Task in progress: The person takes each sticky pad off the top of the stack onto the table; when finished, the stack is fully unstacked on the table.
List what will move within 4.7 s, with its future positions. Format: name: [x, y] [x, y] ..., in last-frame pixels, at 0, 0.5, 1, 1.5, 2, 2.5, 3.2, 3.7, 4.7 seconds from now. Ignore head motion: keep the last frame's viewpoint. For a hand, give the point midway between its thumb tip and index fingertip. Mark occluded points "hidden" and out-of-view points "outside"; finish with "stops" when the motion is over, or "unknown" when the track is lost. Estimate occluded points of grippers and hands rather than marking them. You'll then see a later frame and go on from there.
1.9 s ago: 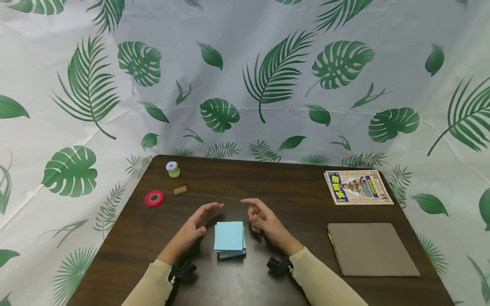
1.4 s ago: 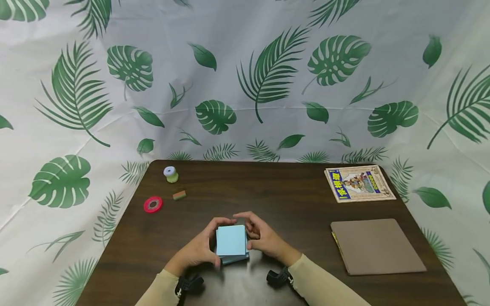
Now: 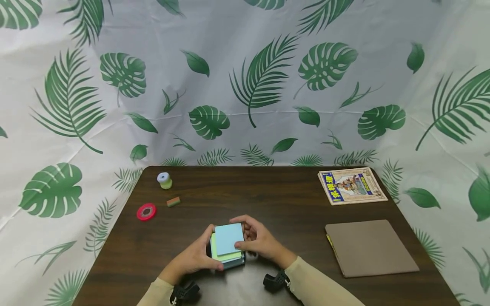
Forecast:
blue sticky pad: [230, 239] [230, 236] [244, 201] [245, 179] [233, 179] [228, 184] stops
green sticky pad: [215, 249] [215, 249] [215, 249] [215, 249] [215, 249] [215, 249] [215, 249] [215, 249] [218, 239]
right hand: [235, 233] [240, 226] [255, 197] [256, 176] [242, 178] [236, 184] [237, 183] [245, 178] [243, 205]

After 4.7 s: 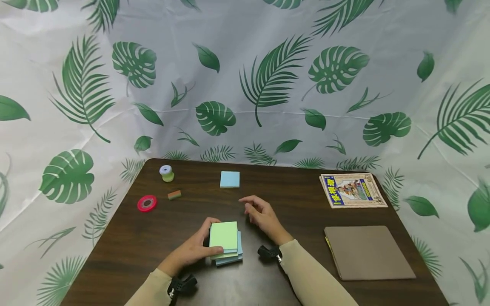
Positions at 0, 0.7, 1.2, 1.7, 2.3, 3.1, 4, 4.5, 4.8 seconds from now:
green sticky pad: [224, 235] [224, 232] [224, 231] [228, 226] [235, 209] [247, 183] [258, 177] [252, 181] [252, 180]
blue sticky pad: hidden [230, 249] [230, 248] [225, 243] [223, 238] stops
right hand: [245, 203] [232, 224] [232, 227] [235, 221] [243, 203] [259, 183] [265, 179] [259, 184] [258, 184]

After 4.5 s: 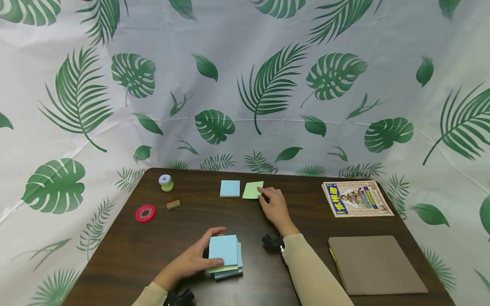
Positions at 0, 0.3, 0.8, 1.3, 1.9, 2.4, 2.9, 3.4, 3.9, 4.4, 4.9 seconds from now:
right hand: [260, 192] [259, 192] [258, 195] [260, 191] [255, 197] [247, 213] [237, 230] [234, 240] [231, 242] [231, 240] [234, 234]

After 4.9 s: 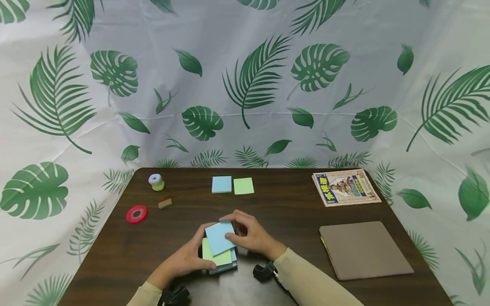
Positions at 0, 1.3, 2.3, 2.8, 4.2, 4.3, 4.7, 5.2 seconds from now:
blue sticky pad: [220, 238] [268, 180] [264, 187] stops
right hand: [226, 229] [275, 184] [269, 192] [267, 194] [242, 203] [238, 207] [226, 227] [225, 240]

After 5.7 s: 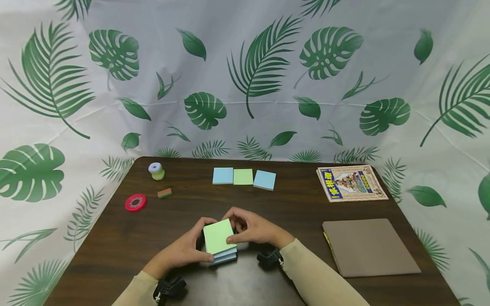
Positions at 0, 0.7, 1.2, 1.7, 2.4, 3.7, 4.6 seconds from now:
green sticky pad: [219, 236] [223, 227] [230, 214] [248, 192] [287, 177] [287, 182] [290, 183]
right hand: [228, 231] [231, 217] [240, 204] [256, 191] [294, 175] [286, 180] [232, 214]

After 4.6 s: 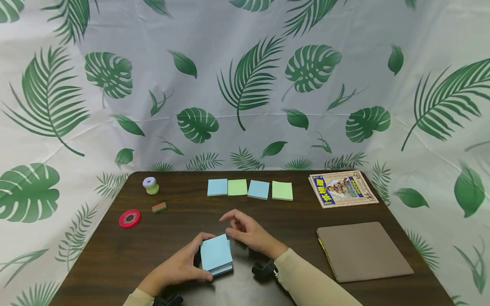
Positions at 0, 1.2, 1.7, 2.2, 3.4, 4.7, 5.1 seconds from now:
blue sticky pad: [216, 252] [216, 250] [219, 243] [220, 235] [232, 205] [226, 208] [226, 210]
left hand: [217, 255] [217, 253] [216, 249] [216, 246] [216, 245] [219, 250] [220, 250]
right hand: [227, 224] [222, 248] [224, 241] [227, 231] [240, 205] [234, 213] [234, 214]

